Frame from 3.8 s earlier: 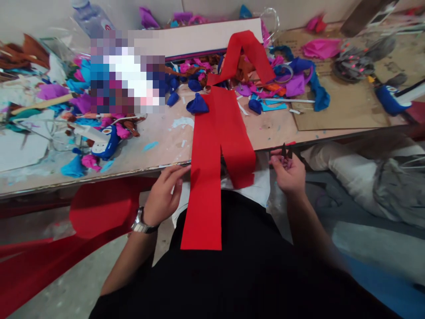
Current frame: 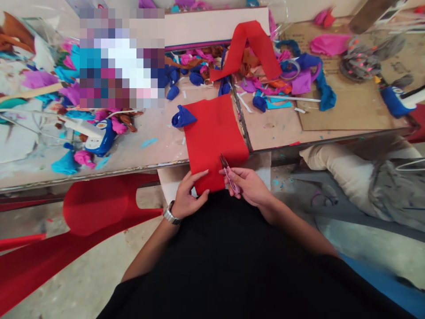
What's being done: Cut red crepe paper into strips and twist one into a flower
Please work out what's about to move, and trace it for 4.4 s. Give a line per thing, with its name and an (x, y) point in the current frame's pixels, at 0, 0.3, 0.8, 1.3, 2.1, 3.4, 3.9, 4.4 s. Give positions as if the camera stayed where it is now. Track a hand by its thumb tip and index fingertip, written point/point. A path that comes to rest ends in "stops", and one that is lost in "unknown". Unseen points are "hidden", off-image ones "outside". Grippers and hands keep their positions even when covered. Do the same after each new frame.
red crepe paper sheet: (215, 144) (213, 143) (211, 143) (211, 141) (211, 144) (212, 140) (216, 137) (210, 116)
pink thread snips: (230, 177) (227, 177) (222, 172) (221, 168) (241, 179) hidden (218, 76) (235, 61)
left hand: (208, 190)/(207, 171) (207, 188)/(206, 172) (206, 187)/(206, 172) (201, 184)/(197, 167) (186, 151)/(183, 139) (199, 165)/(201, 174) (203, 149)/(203, 135) (194, 79)/(198, 86)
right hand: (227, 171)/(224, 180) (222, 172)/(219, 175) (217, 169)/(217, 172) (215, 173)/(217, 168) (234, 182)/(230, 182) unknown

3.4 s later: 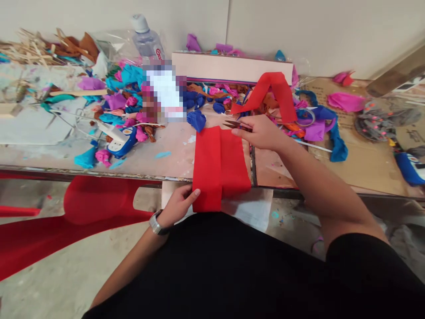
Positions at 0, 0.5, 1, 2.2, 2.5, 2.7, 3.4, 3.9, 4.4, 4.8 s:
red crepe paper sheet: (220, 167) (225, 167) (223, 145) (213, 138) stops
pink thread snips: hidden (238, 114) (255, 105) (228, 148) (228, 150) (227, 151) (223, 152) stops
left hand: (202, 189)/(202, 196) (210, 178)/(213, 163) (217, 116)/(218, 119) (214, 126)/(210, 106) (218, 129)/(213, 109) (217, 131)/(214, 110) (218, 137)/(216, 113) stops

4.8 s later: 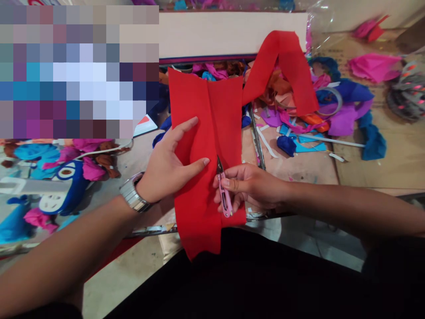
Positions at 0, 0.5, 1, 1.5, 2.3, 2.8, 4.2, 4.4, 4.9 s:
pink thread snips: (224, 189) (225, 183) (224, 181) (225, 183) (227, 177) (227, 177) (230, 174) (240, 167) (269, 158)
left hand: (210, 160)/(201, 120) (211, 152)/(194, 112) (210, 153)/(195, 115) (212, 154)/(201, 117) (214, 159)/(208, 125) (214, 160)/(209, 125) (210, 155)/(199, 117) (205, 149)/(191, 108) (204, 150)/(188, 102)
right hand: (217, 182)/(216, 189) (221, 179)/(214, 185) (222, 178)/(212, 183) (223, 179)/(215, 185) (223, 171)/(215, 178) (223, 171)/(217, 177) (225, 168)/(217, 174) (233, 163)/(227, 169) (257, 158)/(247, 155)

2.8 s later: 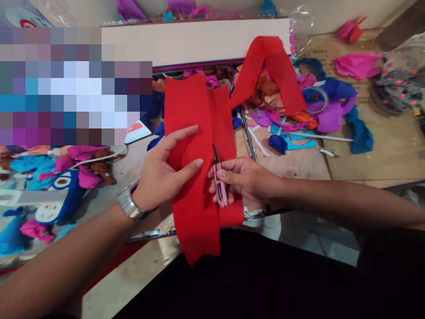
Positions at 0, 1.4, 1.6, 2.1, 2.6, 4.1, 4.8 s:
red crepe paper sheet: (203, 159) (199, 157) (197, 156) (198, 164) (203, 161) (174, 108) (208, 134)
pink thread snips: (219, 177) (222, 174) (231, 167) (257, 157) (241, 125) (206, 146) (247, 130)
left hand: (206, 162)/(199, 128) (201, 157)/(189, 122) (196, 152)/(181, 113) (195, 152)/(178, 108) (204, 169)/(166, 97) (148, 136)/(194, 128) (200, 154)/(195, 132)
right hand: (214, 172)/(210, 179) (216, 169)/(210, 176) (223, 163)/(219, 170) (245, 157)/(237, 155) (228, 142)/(229, 142) (207, 134)/(192, 136) (239, 136)/(225, 112)

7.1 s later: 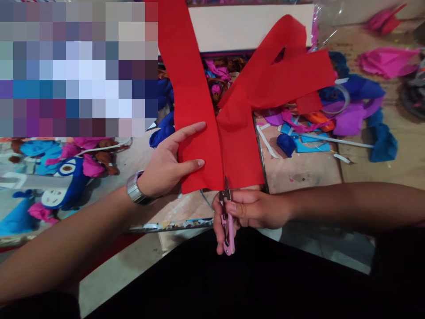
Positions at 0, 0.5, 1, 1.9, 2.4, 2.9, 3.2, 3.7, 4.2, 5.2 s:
pink thread snips: (227, 219) (227, 217) (227, 215) (228, 206) (223, 213) (225, 206) (225, 207) (224, 204) (225, 200) (226, 199)
right hand: (229, 203)/(226, 217) (226, 203)/(225, 215) (224, 202)/(224, 216) (227, 195)/(221, 209) (221, 217)/(207, 217) (223, 212)/(213, 215) (222, 212)/(216, 217) (219, 209)/(218, 216) (220, 206)/(214, 211) (222, 205)/(215, 213)

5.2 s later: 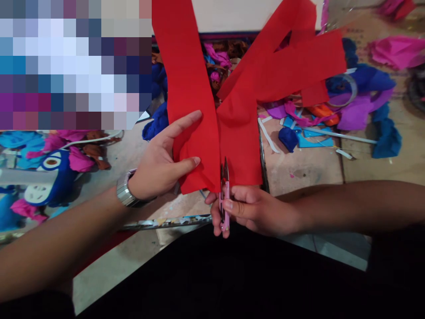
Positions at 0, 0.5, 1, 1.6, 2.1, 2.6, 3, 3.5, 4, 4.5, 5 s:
pink thread snips: (225, 196) (230, 216) (226, 199) (224, 188) (225, 189) (225, 188) (225, 189) (225, 192) (225, 192) (227, 185) (227, 187)
left hand: (208, 161)/(203, 114) (209, 162)/(207, 114) (207, 162)/(205, 114) (206, 158)/(205, 115) (209, 164)/(208, 120) (209, 165)/(208, 120) (211, 164)/(209, 120) (210, 162)/(206, 117) (208, 163)/(206, 117) (212, 166)/(209, 120) (213, 168)/(211, 122)
right hand: (221, 203)/(213, 211) (229, 217)/(211, 223) (223, 202)/(212, 210) (216, 198)/(211, 207) (217, 196)/(218, 211) (214, 192)/(219, 209) (215, 191)/(219, 208) (219, 194)/(218, 206) (217, 195)/(221, 209) (219, 188)/(223, 201) (217, 188)/(223, 201)

